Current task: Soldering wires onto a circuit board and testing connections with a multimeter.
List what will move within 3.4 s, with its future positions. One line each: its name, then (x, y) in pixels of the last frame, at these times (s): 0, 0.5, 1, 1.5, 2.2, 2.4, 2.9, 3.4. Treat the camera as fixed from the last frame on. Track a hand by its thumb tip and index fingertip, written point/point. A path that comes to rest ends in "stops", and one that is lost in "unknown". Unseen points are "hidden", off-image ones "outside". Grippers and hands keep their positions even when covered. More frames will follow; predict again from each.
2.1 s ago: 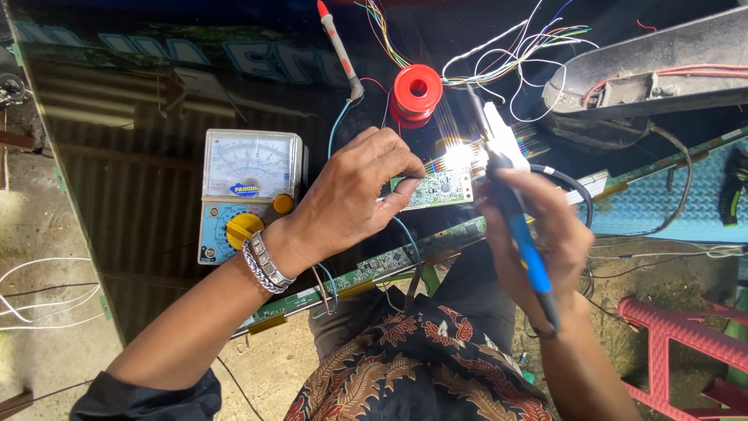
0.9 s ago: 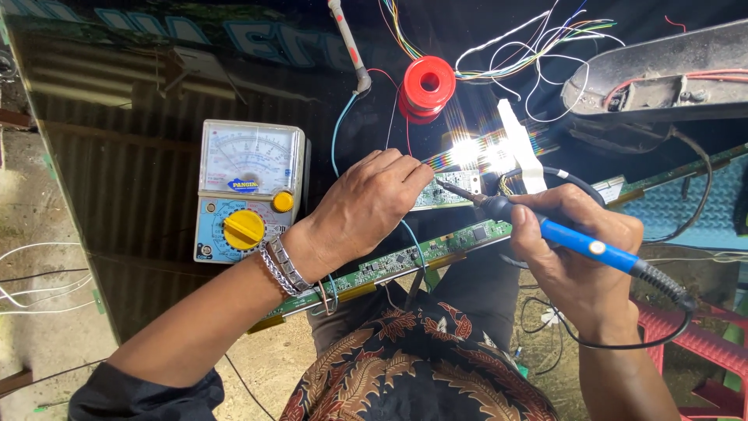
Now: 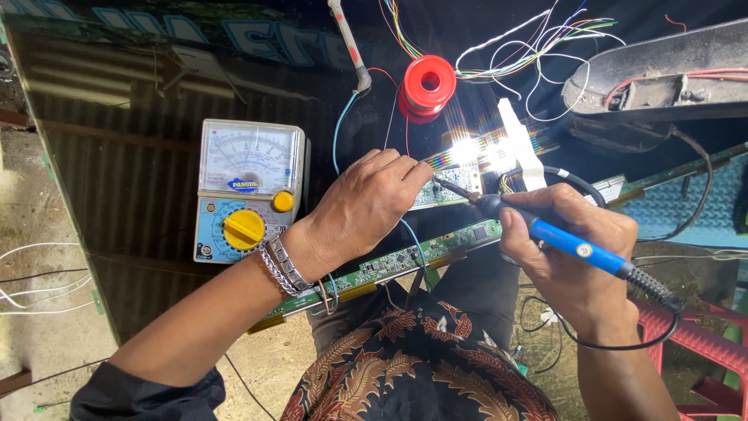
blue soldering iron: (547, 233) (545, 234) (551, 235) (554, 235) (548, 234) (547, 234) (531, 240) (527, 242)
right hand: (505, 211)/(511, 203) (502, 211)/(509, 203) (510, 212)/(519, 206) (512, 209)/(520, 207) (506, 210)/(515, 206) (504, 210)/(513, 204) (491, 217)/(499, 207) (485, 219)/(495, 210)

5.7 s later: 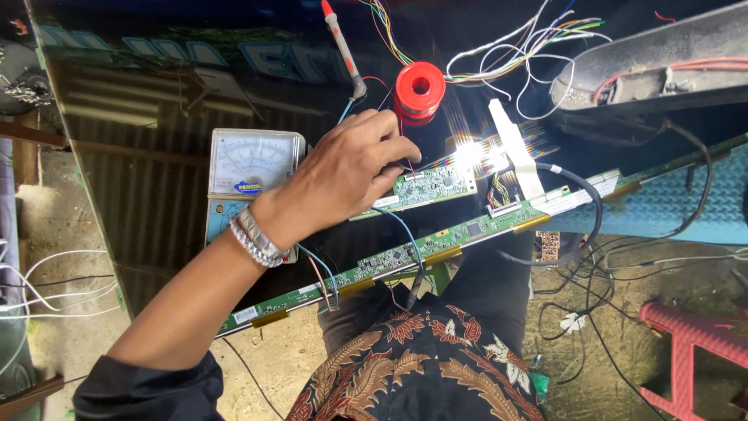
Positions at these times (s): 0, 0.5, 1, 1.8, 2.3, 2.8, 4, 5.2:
blue soldering iron: hidden (720, 316) (586, 291) (521, 245) (518, 241) (513, 238) hidden (542, 106)
thin red wire: (400, 126) (391, 97) (391, 109) (393, 116) (393, 115) (394, 115) (392, 114) (406, 124)
left hand: (394, 171)/(412, 158) (410, 165)/(419, 167) (417, 177)/(419, 169) (398, 164)/(411, 177) (396, 165)/(411, 177) (394, 167)/(411, 178) (415, 178)/(426, 166) (407, 179)/(412, 184)

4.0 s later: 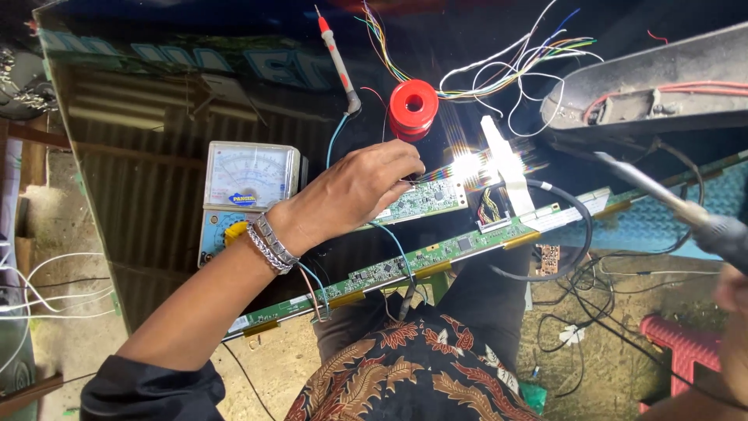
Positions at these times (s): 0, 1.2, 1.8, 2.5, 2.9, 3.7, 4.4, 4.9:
blue soldering iron: hidden (532, 122) (526, 124) (529, 141) (545, 148) (535, 148) (533, 162) (533, 160)
thin red wire: (385, 126) (398, 136) stops
left hand: (407, 189)/(418, 178) (399, 191)/(403, 195) (394, 192)/(406, 195) (399, 192)/(406, 195) (402, 193)/(405, 194) (397, 195)/(406, 195) (403, 192)/(409, 193) (417, 226)/(410, 185)

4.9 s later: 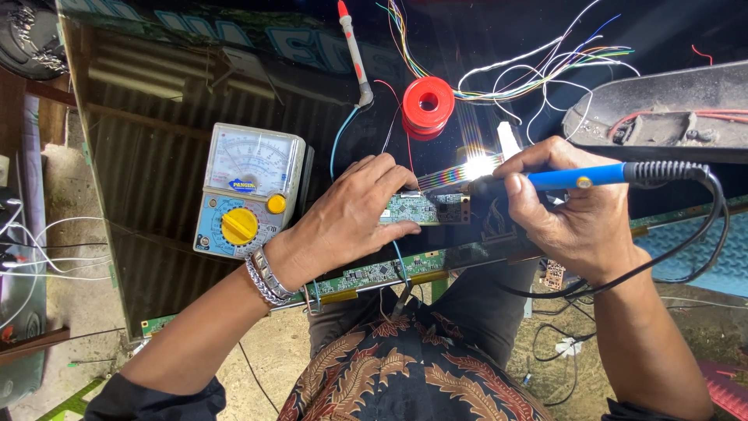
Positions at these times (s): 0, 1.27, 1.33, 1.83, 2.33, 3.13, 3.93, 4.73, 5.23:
blue soldering iron: (547, 180) (564, 174) (562, 173) (676, 270) outside (588, 156) (625, 188) (677, 259) (608, 186)
left hand: (417, 233)/(414, 191) (408, 203)/(414, 198) (410, 202)/(417, 194) (405, 192)/(418, 179) (415, 200)/(420, 194) (419, 200)/(422, 190) (420, 227)/(431, 177) (410, 218)/(435, 158) (419, 205)/(437, 181)
right hand: (508, 177)/(504, 175) (528, 163)/(521, 167) (525, 163)/(520, 167) unknown

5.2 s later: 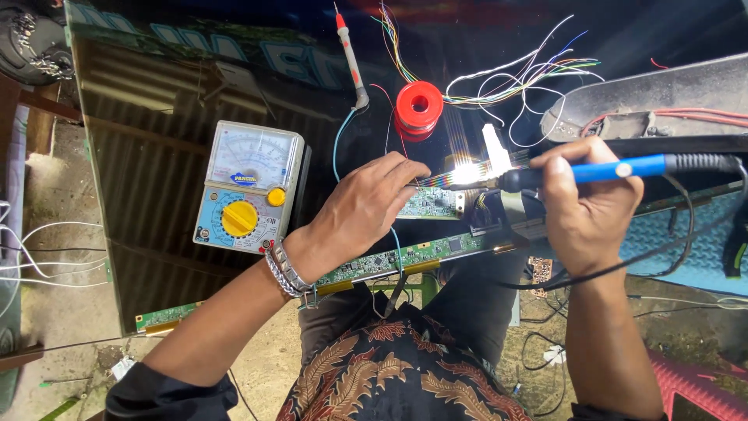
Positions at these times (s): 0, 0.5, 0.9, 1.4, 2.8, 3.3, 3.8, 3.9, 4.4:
blue soldering iron: (581, 173) (557, 149) (548, 148) (547, 152) (550, 164) stops
right hand: (558, 155)/(538, 166) (528, 137)/(515, 152) (520, 137)/(508, 152) (518, 141)/(506, 155) (518, 152)/(508, 163) stops

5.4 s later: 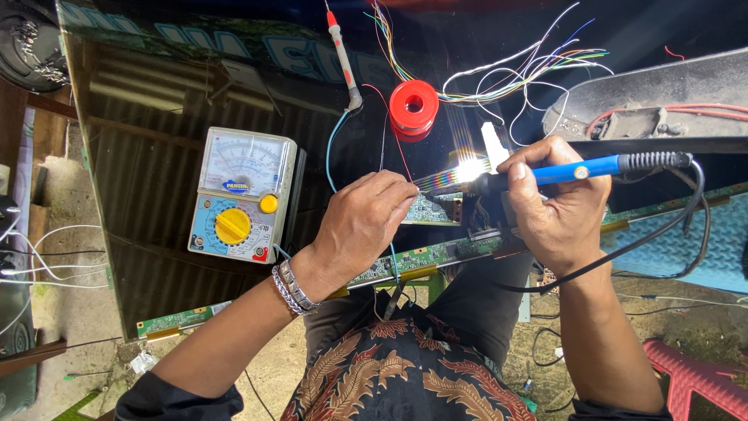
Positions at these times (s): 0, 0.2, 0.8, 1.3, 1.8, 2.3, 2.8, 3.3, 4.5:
blue soldering iron: (549, 174) (549, 175) (550, 173) (549, 173) (549, 173) (549, 174) (699, 287) hidden hidden
thin red wire: (396, 139) (396, 140) (395, 140) (396, 139) (396, 139) (396, 139) (395, 143) (419, 155) (419, 155)
left hand: (412, 201)/(417, 190) (412, 202)/(417, 189) (409, 201)/(413, 196) (414, 202)/(417, 195) (411, 200)/(416, 192) (413, 201)/(418, 194) (401, 198)/(405, 189) (409, 209)/(418, 197) (398, 272)/(399, 253)
right hand: (514, 160)/(507, 172) (516, 161)/(507, 172) (517, 160)/(509, 170) (514, 159)/(506, 170) (515, 160)/(506, 171) (515, 160)/(506, 170) (717, 279)/(718, 261) outside outside

